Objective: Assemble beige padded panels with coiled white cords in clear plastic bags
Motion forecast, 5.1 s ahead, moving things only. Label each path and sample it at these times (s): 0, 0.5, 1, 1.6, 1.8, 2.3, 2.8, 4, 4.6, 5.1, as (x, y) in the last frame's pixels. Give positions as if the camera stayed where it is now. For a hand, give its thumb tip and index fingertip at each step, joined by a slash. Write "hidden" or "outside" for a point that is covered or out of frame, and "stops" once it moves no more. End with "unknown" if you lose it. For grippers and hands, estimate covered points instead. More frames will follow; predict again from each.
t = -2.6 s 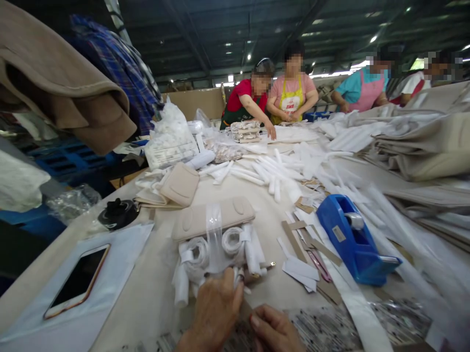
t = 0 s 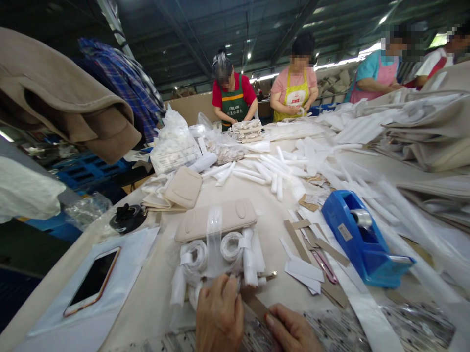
left hand: (230, 294)/(236, 288) (231, 292)/(231, 301) (226, 298)/(223, 308) (212, 286)/(218, 281) (216, 285)/(220, 282) (227, 296)/(226, 293) (228, 301)/(228, 291) (186, 335)/(202, 313) (228, 318)/(230, 308) (224, 314)/(233, 303)
right hand: (264, 314)/(272, 336) (254, 315)/(262, 334) (223, 311)/(220, 318) (232, 313)/(233, 324) (233, 309)/(235, 321) (241, 307)/(235, 311) (239, 300)/(234, 308) (237, 303)/(237, 317) (236, 304)/(241, 317) (236, 303)/(240, 303)

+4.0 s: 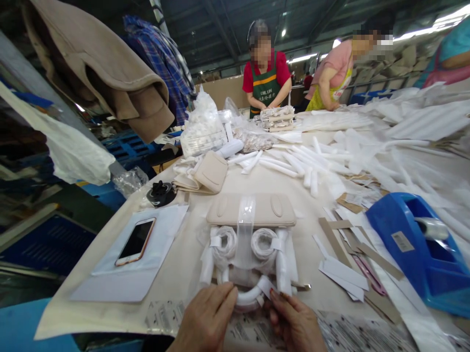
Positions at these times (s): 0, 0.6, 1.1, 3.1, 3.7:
left hand: (220, 308)/(235, 292) (257, 302)/(258, 293) (253, 298)/(263, 289) (257, 288)/(260, 297) (259, 293)/(261, 284)
right hand: (270, 290)/(267, 303) (271, 291)/(272, 304) (271, 291)/(270, 291) unknown

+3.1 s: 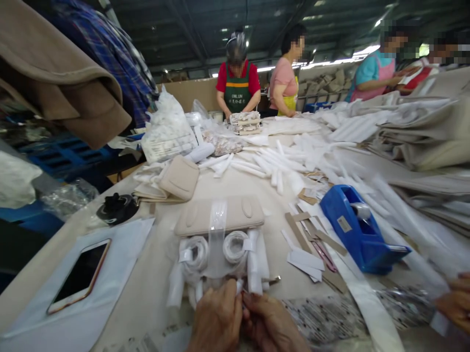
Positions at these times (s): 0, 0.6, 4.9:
left hand: (235, 294)/(238, 302) (237, 298)/(239, 289) (232, 297)/(239, 311)

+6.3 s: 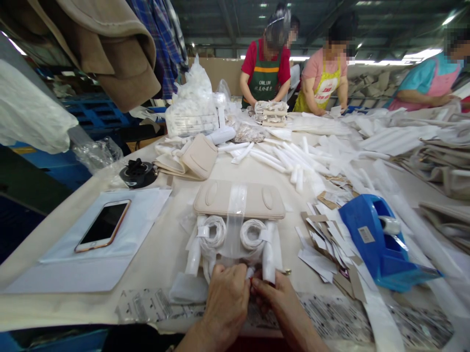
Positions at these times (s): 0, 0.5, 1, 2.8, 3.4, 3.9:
beige padded panel assembly with coiled white cords: (235, 230) (234, 228) (234, 228) (240, 229) (242, 238) (246, 238)
left hand: (243, 276)/(249, 285) (244, 275)/(248, 280) (247, 273)/(249, 280) (213, 298)/(233, 278) (280, 330)/(263, 296) (260, 287)/(263, 292)
right hand: (251, 278)/(254, 285) (257, 278)/(256, 278) (253, 274)/(251, 275) (239, 301)/(236, 283) (275, 294)/(264, 293) (284, 293)/(272, 291)

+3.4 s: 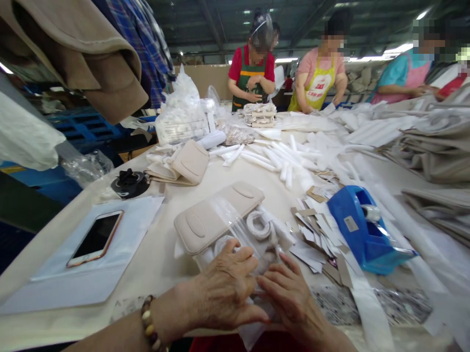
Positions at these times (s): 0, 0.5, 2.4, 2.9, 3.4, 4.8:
beige padded panel assembly with coiled white cords: (231, 238) (235, 237) hidden hidden (229, 225) (223, 229)
left hand: (267, 321)/(252, 291) (249, 283)/(254, 288) unknown
right hand: (264, 288)/(255, 288) (273, 286)/(261, 286) (463, 289)/(451, 278) (448, 279)/(434, 267) (354, 252)/(344, 245) (335, 243)/(330, 250)

